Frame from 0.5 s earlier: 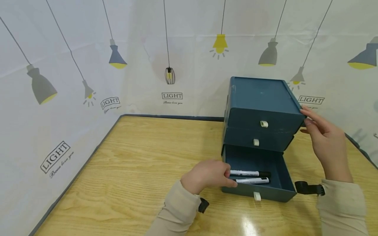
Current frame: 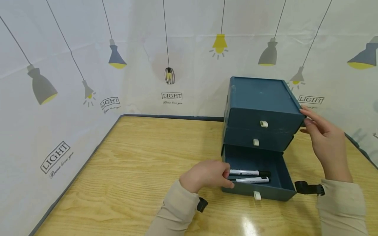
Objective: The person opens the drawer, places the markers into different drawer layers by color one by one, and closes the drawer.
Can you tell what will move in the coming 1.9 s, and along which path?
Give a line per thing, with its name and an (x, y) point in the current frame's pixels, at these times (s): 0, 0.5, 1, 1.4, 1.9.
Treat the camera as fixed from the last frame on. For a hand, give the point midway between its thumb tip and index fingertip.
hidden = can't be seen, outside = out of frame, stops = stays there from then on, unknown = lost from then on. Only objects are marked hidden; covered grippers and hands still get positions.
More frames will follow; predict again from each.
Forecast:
blue plastic drawer with white pull tab: (258, 182) (256, 177) (254, 170) (254, 166) hidden
left hand: (226, 180) (224, 175) (223, 167) (223, 162) unknown

